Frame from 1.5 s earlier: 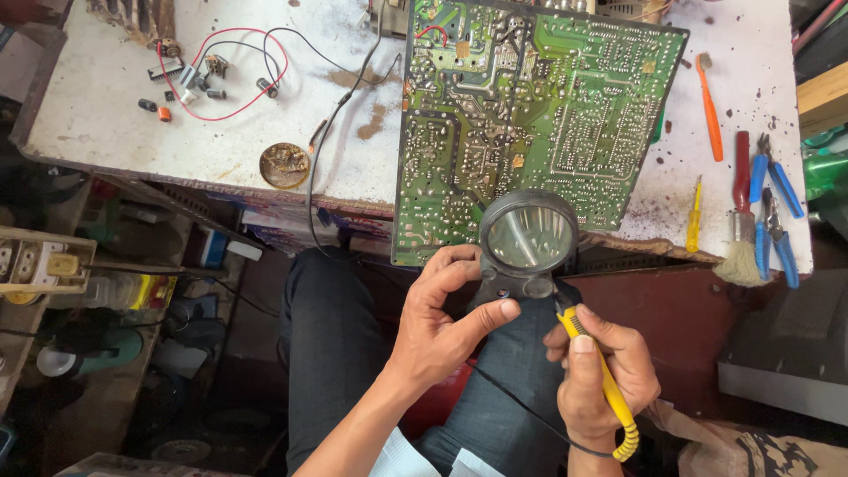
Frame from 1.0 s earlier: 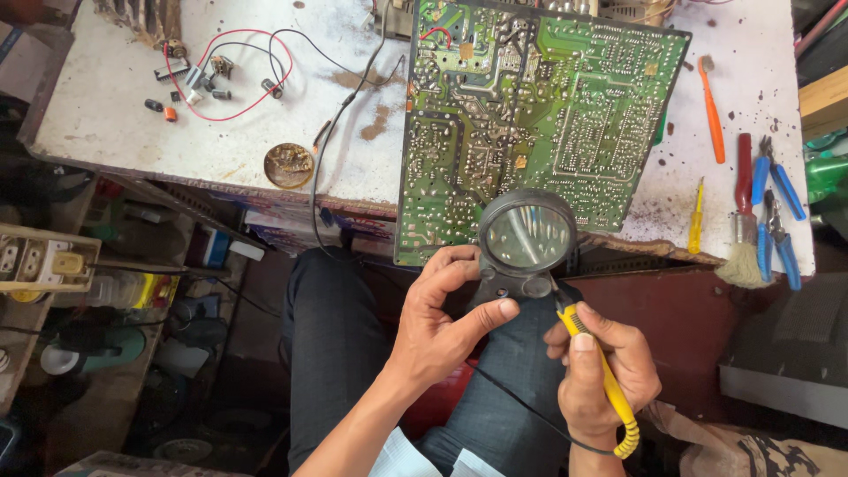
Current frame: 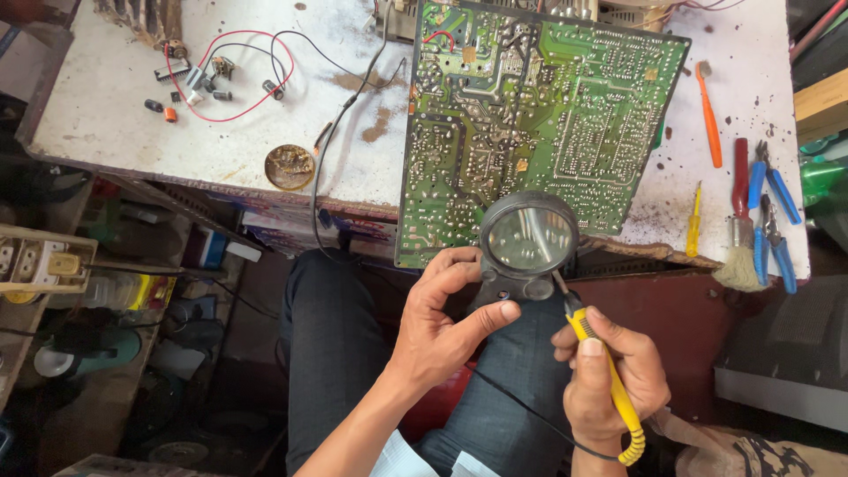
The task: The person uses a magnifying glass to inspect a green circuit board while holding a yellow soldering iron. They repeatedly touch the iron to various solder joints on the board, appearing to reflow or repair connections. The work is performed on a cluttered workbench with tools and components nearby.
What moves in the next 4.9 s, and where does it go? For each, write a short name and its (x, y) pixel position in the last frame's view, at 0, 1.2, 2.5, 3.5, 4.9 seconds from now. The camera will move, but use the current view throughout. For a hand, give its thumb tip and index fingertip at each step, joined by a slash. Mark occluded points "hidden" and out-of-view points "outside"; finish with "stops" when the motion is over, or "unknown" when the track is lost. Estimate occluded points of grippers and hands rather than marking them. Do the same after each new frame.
black magnifying glass: (526, 253) (523, 249) (528, 249) (532, 251) (507, 250)
yellow soldering iron: (580, 325) (556, 321) (570, 321) (582, 319) (736, 252)
right hand: (592, 339)/(594, 314) (562, 328)/(570, 304) (577, 332)/(583, 310) (594, 329)/(592, 307) (688, 250)/(708, 243)

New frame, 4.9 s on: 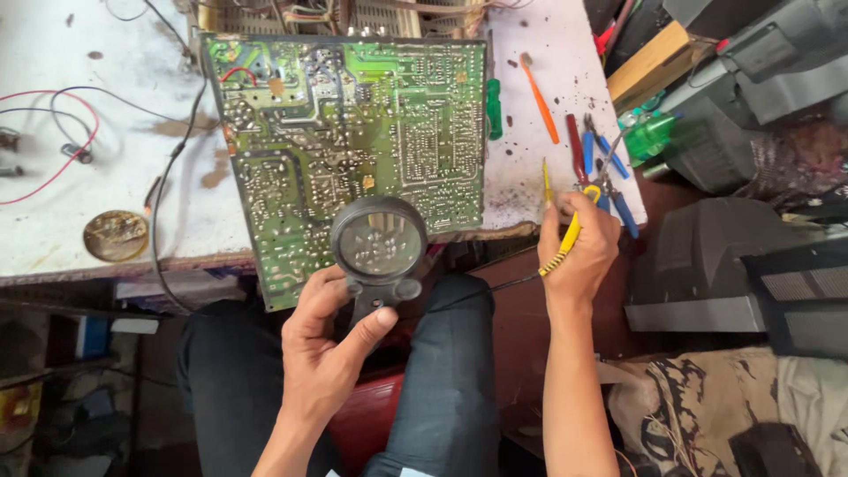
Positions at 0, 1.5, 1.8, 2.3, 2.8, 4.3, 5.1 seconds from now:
yellow soldering iron: (587, 203) (470, 232) (460, 231) (466, 229) (465, 224) (462, 226) (456, 225)
small yellow screwdriver: (547, 189) (409, 229) (403, 229) (411, 227) (405, 227) stops
right hand: (551, 210)/(564, 200) (423, 248)/(448, 239) (421, 250)/(439, 239) (425, 243)/(444, 238) (430, 243)/(451, 240) (413, 255)/(444, 241) (426, 246)/(444, 239)

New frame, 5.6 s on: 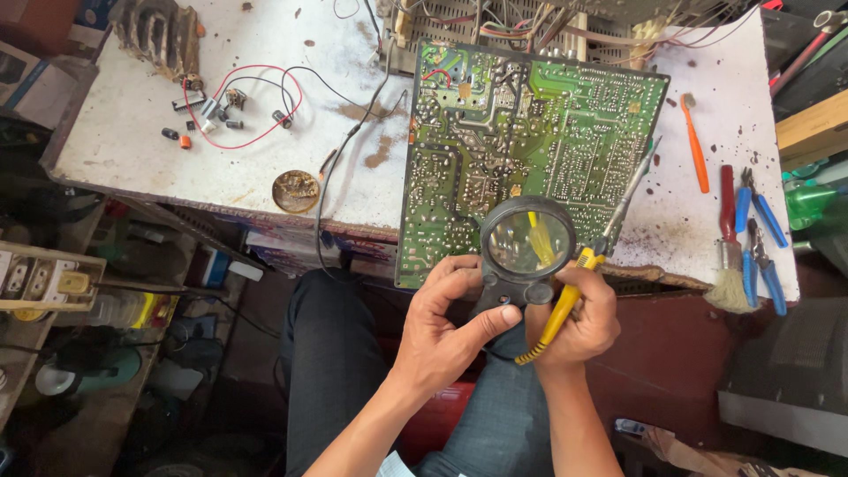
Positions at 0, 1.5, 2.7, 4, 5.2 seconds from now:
yellow soldering iron: (588, 261) (577, 256) (750, 269) (583, 321) (580, 321)
small yellow screwdriver: (541, 240) (528, 243) (688, 249) (680, 249) (680, 249)
right hand: (544, 276)/(569, 272) (539, 276)/(558, 266) (685, 261)/(708, 266) (596, 336)/(592, 307) (581, 330)/(585, 314)

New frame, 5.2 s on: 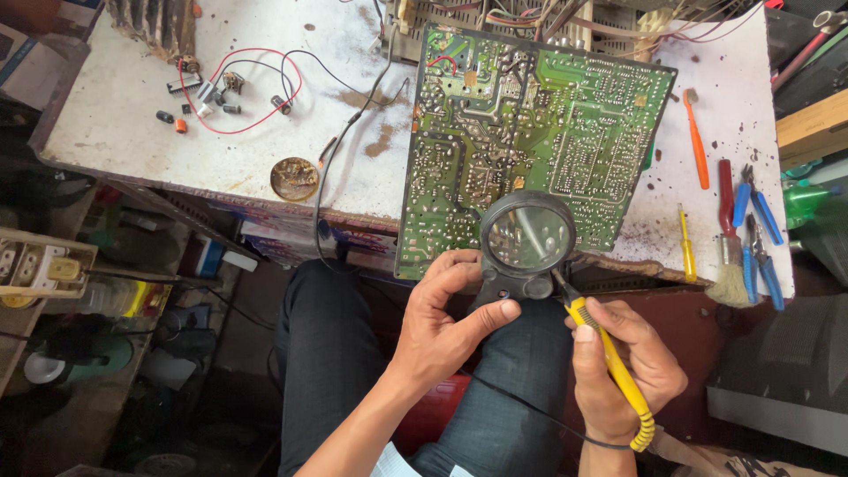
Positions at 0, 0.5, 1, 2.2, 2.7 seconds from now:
yellow soldering iron: (583, 315) (580, 314) (583, 315) (559, 323) (565, 322)
right hand: (584, 324)/(588, 309) (582, 320)/(589, 299) (583, 325)/(592, 304) (552, 328)/(561, 309) (565, 329)/(573, 307)

